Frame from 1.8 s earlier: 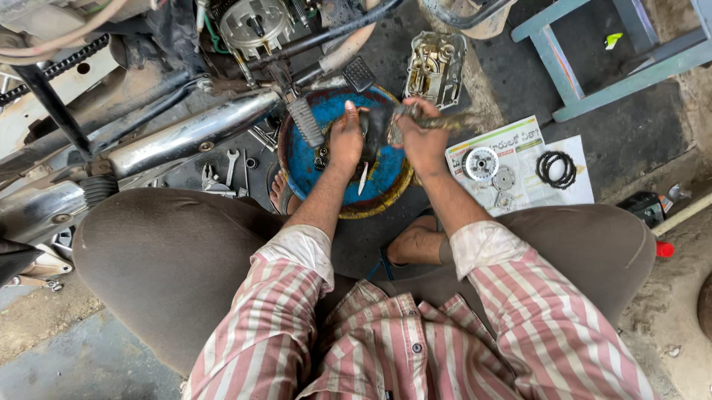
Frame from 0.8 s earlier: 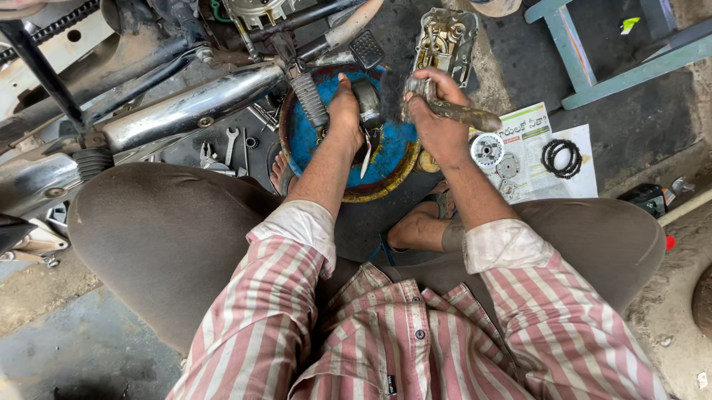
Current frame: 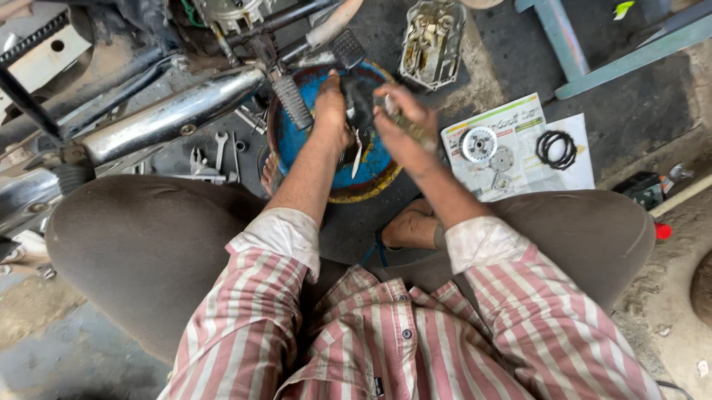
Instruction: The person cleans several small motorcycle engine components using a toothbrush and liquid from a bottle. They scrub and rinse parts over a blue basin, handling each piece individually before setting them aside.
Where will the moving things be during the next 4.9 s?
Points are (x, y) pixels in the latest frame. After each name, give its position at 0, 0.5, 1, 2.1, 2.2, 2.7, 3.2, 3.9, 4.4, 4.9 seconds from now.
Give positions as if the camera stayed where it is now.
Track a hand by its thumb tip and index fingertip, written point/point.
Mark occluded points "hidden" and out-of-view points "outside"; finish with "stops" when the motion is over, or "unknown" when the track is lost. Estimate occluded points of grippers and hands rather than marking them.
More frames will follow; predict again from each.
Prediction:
wide brush with black bristles: (400, 117) (409, 102) (408, 108) (431, 96) (431, 97) (418, 106) (399, 123) (411, 104) (415, 121) (454, 88)
dark round metal engine part: (350, 102) (353, 108) (349, 112) (365, 103) (365, 97) (369, 101) (356, 111) (355, 96) (364, 91) (374, 89)
left hand: (327, 76)/(352, 83) (345, 77)/(360, 88) (353, 81)/(363, 90) (357, 69)/(380, 84) (354, 72)/(373, 76) (355, 67)/(380, 78) (353, 65)/(386, 86) (330, 59)/(369, 68) (341, 60)/(364, 64) (366, 54)/(372, 56)
right hand: (376, 114)/(378, 96) (390, 99)/(396, 82) (388, 101)/(394, 83) (412, 94)/(418, 79) (421, 87)/(425, 72) (397, 99)/(404, 79) (379, 111)/(382, 90) (392, 97)/(396, 80) (396, 108)/(404, 91) (431, 77)/(441, 57)

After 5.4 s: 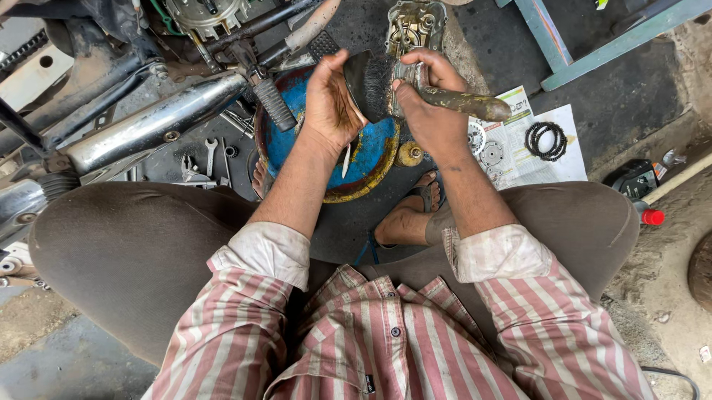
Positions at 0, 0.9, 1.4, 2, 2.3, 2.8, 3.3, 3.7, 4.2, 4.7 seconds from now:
wide brush with black bristles: (423, 94) (374, 119) (498, 66) (378, 93) (371, 95) (346, 125) (344, 128) (355, 123) (431, 96) (360, 110)
dark round metal engine part: (356, 87) (360, 96) (354, 78) (357, 86) (370, 95) (351, 84) (348, 81) (371, 79) (339, 74) (332, 78)
left hand: (345, 51)/(366, 63) (345, 56)/(378, 63) (338, 45)/(368, 50) (339, 52)/(365, 48) (351, 56)/(380, 58) (341, 35)/(372, 35) (336, 45)/(365, 40) (352, 57)/(376, 54) (315, 23)/(348, 19) (314, 21)/(351, 37)
right hand: (397, 87)/(403, 64) (370, 116)/(369, 101) (368, 108)/(370, 90) (379, 99)/(380, 81) (386, 77)/(390, 59) (363, 114)/(362, 94) (362, 112)/(361, 92) (374, 97)/(376, 79) (412, 76)/(425, 62) (353, 103)/(359, 80)

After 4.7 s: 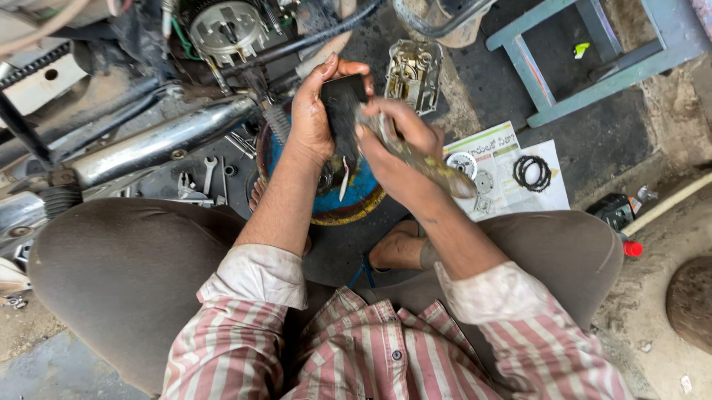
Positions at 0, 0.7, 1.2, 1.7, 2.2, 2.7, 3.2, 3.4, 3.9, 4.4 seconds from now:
wide brush with black bristles: (392, 139) (396, 130) (396, 163) (410, 147) (410, 147) (410, 147) (410, 147) (410, 147) hidden hidden
dark round metal engine part: (343, 106) (342, 111) (330, 171) (323, 172) (333, 171) (352, 167) (356, 172) (352, 166) (351, 150) (350, 151)
yellowish plastic squeeze bottle: hidden hidden hidden hidden (413, 203) (451, 117) (393, 152) (395, 150) (407, 133) (393, 137)
left hand: (330, 55)/(362, 70) (327, 65)/(355, 78) (352, 160)/(341, 171) (314, 139)/(319, 151) (323, 135)/(335, 160) (346, 132)/(363, 152) (369, 134)/(367, 133) (346, 126)/(360, 142) (339, 112)/(364, 127) (352, 110)/(370, 123)
right hand: (363, 129)/(371, 109) (364, 114)/(369, 97) (363, 158)/(369, 150) (396, 185)/(400, 174) (410, 197)/(423, 187) (438, 143)/(456, 110) (377, 158)/(406, 124) (374, 158)/(404, 124) (385, 145)/(423, 113) (372, 149)/(406, 117)

